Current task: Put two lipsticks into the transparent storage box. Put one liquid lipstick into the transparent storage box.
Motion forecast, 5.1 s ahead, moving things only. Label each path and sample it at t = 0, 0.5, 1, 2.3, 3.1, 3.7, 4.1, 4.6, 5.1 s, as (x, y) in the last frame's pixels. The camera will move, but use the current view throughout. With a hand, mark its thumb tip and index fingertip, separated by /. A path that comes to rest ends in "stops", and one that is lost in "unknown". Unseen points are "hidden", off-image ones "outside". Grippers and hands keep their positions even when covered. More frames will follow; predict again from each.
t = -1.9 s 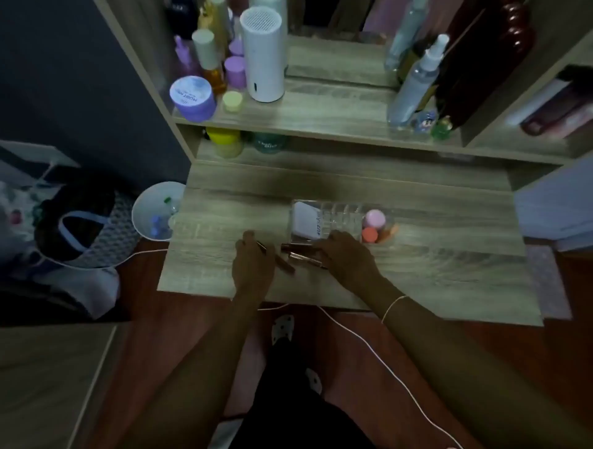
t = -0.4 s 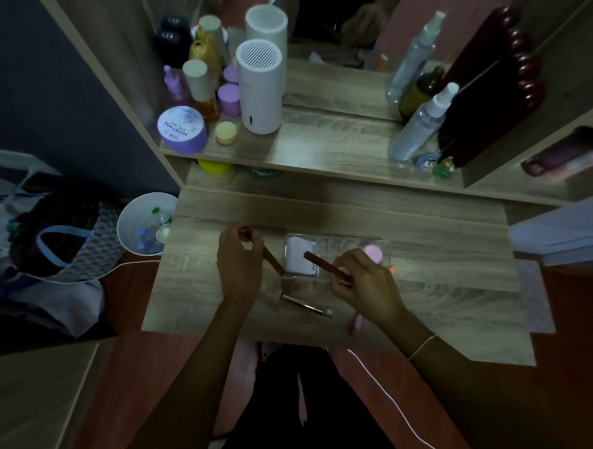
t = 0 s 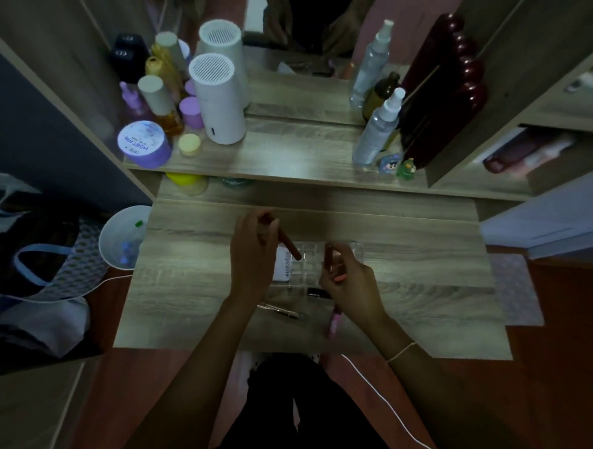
slim brown lipstick: (285, 241) (294, 243) (299, 245) stops
slim brown lipstick: (328, 258) (317, 249) (313, 243) stops
gold tube with silver cap: (280, 310) (280, 310) (280, 310) (280, 310) (292, 312) (296, 275) (295, 247) (293, 257) (298, 260)
pink liquid lipstick: (335, 322) (335, 322) (335, 322) (335, 322) (342, 303) (343, 302) (338, 238) (334, 242) (330, 248)
left hand: (272, 220)/(269, 214) (303, 243)/(303, 226) (304, 247)/(306, 234) (293, 286)/(289, 263) (312, 315)/(310, 312) (313, 281)/(321, 263) (298, 247)/(296, 233) (303, 259)/(298, 248) (305, 261)/(305, 250)
right hand: (323, 272)/(325, 250) (314, 253)/(316, 244) (311, 254)/(310, 242) (328, 268)/(333, 250) (335, 316)/(349, 303) (333, 304)/(334, 274) (326, 248)/(333, 230) (326, 251)/(330, 241) (326, 252)/(327, 247)

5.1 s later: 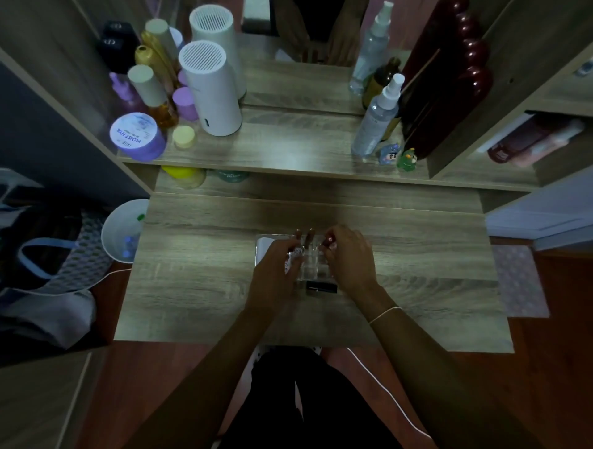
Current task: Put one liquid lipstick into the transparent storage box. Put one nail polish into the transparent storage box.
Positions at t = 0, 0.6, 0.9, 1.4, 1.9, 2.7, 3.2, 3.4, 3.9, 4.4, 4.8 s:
black nail polish bottle: (322, 287) (322, 287) (322, 287) (318, 288) (308, 277) (317, 258) (313, 257) stops
left hand: (303, 255)/(302, 244) (291, 268)/(278, 247) (269, 295)/(257, 266) (247, 291)/(239, 268) (247, 292)/(238, 270) (247, 293)/(238, 269) (247, 294)/(238, 269) (247, 295)/(238, 270) (247, 295)/(238, 270) (269, 292)/(262, 259) (297, 280)/(297, 251)
right hand: (325, 246)/(326, 240) (328, 249)/(334, 227) (324, 290)/(323, 281) (323, 303)/(325, 286) (303, 284)/(308, 276) (312, 265)/(315, 253) (312, 265)/(313, 252) (312, 263)/(312, 252) (314, 265)/(315, 251) (327, 261)/(324, 255) (337, 250)/(341, 230)

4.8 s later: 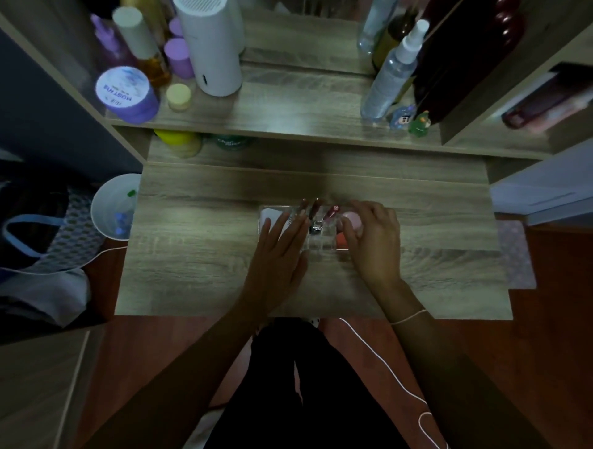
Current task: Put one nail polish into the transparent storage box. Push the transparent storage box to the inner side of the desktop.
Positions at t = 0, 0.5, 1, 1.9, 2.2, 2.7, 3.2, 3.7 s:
transparent storage box: (314, 229) (314, 229) (314, 229) (344, 217) (370, 211) (407, 206) (418, 199) (419, 196)
left hand: (304, 251)/(305, 221) (307, 246)/(307, 218) (257, 259)/(245, 228) (301, 256)/(290, 223) (326, 250)/(318, 213) (364, 238)/(358, 204) (378, 231)/(371, 198) (378, 229)/(372, 196)
right hand: (346, 220)/(350, 199) (347, 218)/(350, 198) (378, 259)/(388, 236) (378, 255)/(403, 225) (399, 248)/(426, 223) (432, 242)/(461, 219) (445, 232)/(473, 209) (449, 224)/(473, 203)

